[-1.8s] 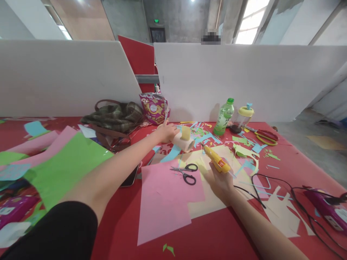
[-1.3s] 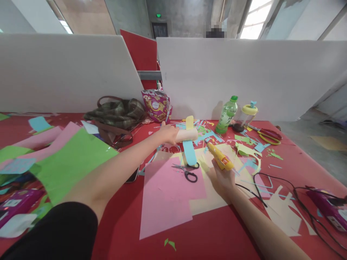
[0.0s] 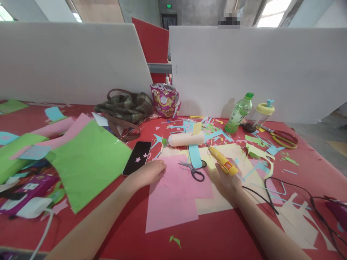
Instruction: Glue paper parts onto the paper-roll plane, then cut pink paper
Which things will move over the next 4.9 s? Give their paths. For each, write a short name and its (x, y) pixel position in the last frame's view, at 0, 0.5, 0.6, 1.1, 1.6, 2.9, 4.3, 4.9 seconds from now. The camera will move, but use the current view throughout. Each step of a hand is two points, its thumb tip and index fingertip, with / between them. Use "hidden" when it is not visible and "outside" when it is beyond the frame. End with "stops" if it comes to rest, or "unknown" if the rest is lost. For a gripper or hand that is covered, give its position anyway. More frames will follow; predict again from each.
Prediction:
yellow hot glue gun: (223, 161) (220, 157) (220, 153) (211, 140) (209, 139) (208, 140) (214, 139) (214, 139)
left hand: (160, 173)/(162, 177) (163, 172)/(165, 175) (166, 168)/(168, 170) (188, 139)/(188, 140) (192, 131)/(191, 133) (195, 131)/(193, 132) stops
right hand: (218, 163)/(221, 164) (215, 160)/(218, 161) (215, 157)/(218, 158) (209, 143)/(212, 146) (208, 144)/(211, 148) (208, 144)/(211, 148) (211, 143)/(212, 145) (211, 143)/(213, 143)

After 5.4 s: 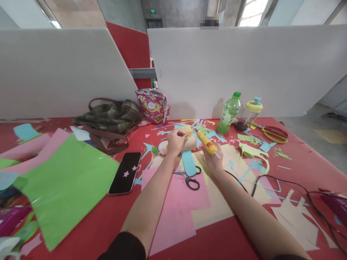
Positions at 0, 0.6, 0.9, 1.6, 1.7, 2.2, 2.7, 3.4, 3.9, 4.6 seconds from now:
yellow hot glue gun: (207, 142) (206, 142) (206, 143) (211, 140) (216, 138) (229, 135) (218, 142) (200, 153) stops
left hand: (188, 134)/(185, 137) (188, 135)/(184, 132) (189, 135)/(187, 134) (173, 130)/(174, 128) (168, 130)/(170, 128) (150, 171)/(155, 170) (143, 189)/(147, 191) (146, 187)/(146, 193) (148, 181)/(149, 186) (150, 181)/(150, 185)
right hand: (204, 147)/(206, 147) (204, 147)/(206, 148) (204, 147)/(206, 148) (207, 146)/(208, 148) (208, 144)/(210, 146) (222, 139)/(224, 139) (215, 159)/(218, 156) (201, 163)/(206, 164) stops

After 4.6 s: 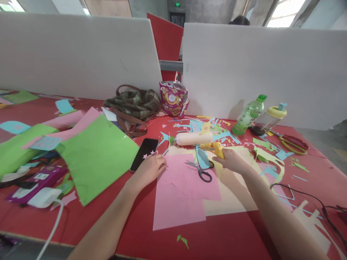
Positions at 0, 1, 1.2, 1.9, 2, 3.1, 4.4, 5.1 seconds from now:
yellow hot glue gun: (214, 148) (222, 146) (225, 145) (226, 144) (226, 144) (226, 145) (224, 146) (219, 148)
left hand: (167, 166)/(167, 169) (193, 152)/(192, 155) (198, 150)/(197, 155) (199, 149)/(197, 150) (198, 149)/(196, 150) (198, 148)/(197, 151) (195, 152)/(197, 150) (166, 162)/(168, 162)
right hand: (214, 158)/(218, 159) (222, 158)/(229, 158) (225, 156)/(231, 156) (226, 156)/(234, 157) (226, 156)/(234, 156) (226, 155)/(232, 155) (225, 157)/(232, 157) (220, 158)/(226, 159)

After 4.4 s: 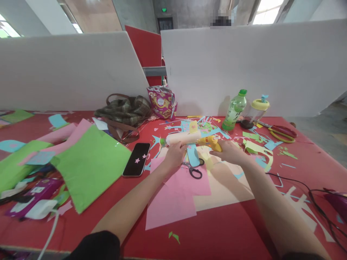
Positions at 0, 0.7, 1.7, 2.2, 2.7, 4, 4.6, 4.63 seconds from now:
left hand: (186, 151)/(187, 149) (156, 164)/(159, 164) (153, 180)/(156, 180) (151, 183)/(156, 180) (153, 182)/(155, 184) (190, 150)/(189, 153) (192, 149)/(193, 150) (192, 149)/(193, 150)

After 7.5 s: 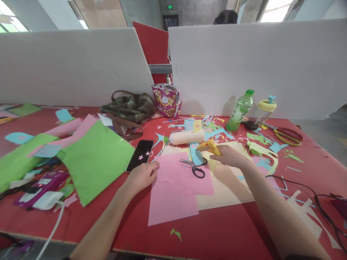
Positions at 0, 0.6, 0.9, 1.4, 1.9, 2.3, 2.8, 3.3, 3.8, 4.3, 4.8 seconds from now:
yellow hot glue gun: (209, 147) (209, 147) (209, 147) (209, 147) (213, 144) stops
left hand: (156, 169)/(159, 168) (156, 177)/(157, 179) (155, 177)/(156, 179) (155, 177)/(155, 180) (155, 176)/(156, 178) (158, 177)/(159, 178) (157, 178)/(157, 181) (159, 168)/(159, 171) (192, 154)/(190, 159) (194, 152)/(191, 156) (189, 151)/(192, 149)
right hand: (211, 156)/(215, 157) (211, 156)/(216, 158) (211, 157)/(217, 158) (211, 157)/(215, 158) (215, 155)/(219, 155) (215, 155)/(219, 155) (215, 155)/(220, 154) stops

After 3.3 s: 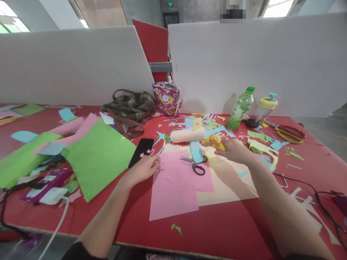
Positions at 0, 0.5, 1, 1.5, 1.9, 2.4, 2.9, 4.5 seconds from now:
left hand: (160, 165)/(159, 168) (193, 152)/(190, 156) (194, 150)/(192, 154) (190, 149)/(193, 147) (190, 152)/(195, 148) (190, 152)/(194, 149) (194, 154)/(195, 151) unknown

